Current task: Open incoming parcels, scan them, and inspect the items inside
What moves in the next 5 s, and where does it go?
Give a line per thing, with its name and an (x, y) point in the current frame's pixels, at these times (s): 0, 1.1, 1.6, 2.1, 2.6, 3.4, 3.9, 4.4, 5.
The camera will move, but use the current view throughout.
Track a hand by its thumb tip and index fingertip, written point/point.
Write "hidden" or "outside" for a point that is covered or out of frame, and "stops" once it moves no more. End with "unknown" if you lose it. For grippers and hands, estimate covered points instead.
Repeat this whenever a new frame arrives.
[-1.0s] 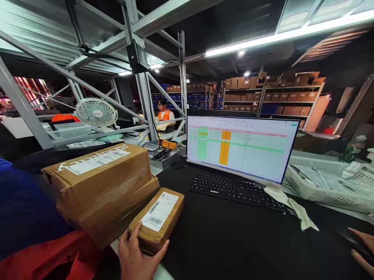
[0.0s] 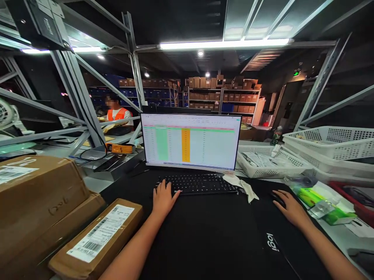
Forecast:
left hand: (177, 190)/(170, 183) (175, 193)/(169, 188) (175, 192)/(169, 187) (175, 191)/(169, 187) (175, 191)/(169, 187) (176, 193)/(169, 188) (177, 193)/(169, 188) (180, 194)/(173, 188) (215, 197)/(209, 182)

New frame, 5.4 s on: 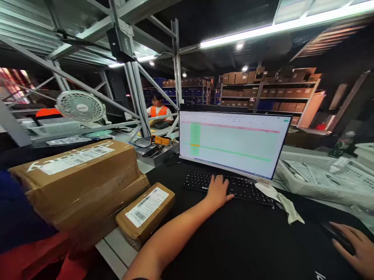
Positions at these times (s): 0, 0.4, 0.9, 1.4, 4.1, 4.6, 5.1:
left hand: (231, 192)/(226, 181) (205, 192)/(198, 181) unknown

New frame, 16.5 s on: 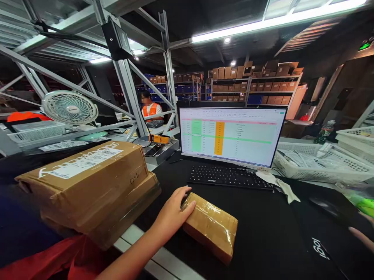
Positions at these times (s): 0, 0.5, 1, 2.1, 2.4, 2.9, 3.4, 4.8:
black box cutter: hidden hidden hidden (282, 214) (201, 193) hidden hidden hidden
left hand: (193, 201)/(193, 190) (211, 241)/(201, 206) (217, 244)/(203, 207) (210, 224)/(206, 211) (212, 229)/(204, 215) (210, 230)/(203, 217) (211, 229)/(203, 215) (212, 222)/(208, 206)

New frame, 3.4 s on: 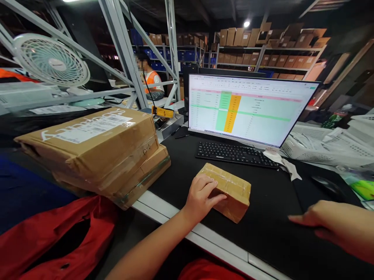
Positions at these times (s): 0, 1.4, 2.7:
small taped cardboard parcel: (224, 191) (225, 190) (233, 202)
left hand: (227, 197)/(220, 185) (225, 191)/(222, 178) (236, 205)/(223, 186)
right hand: (311, 219)/(286, 208) (302, 218)/(284, 214) unknown

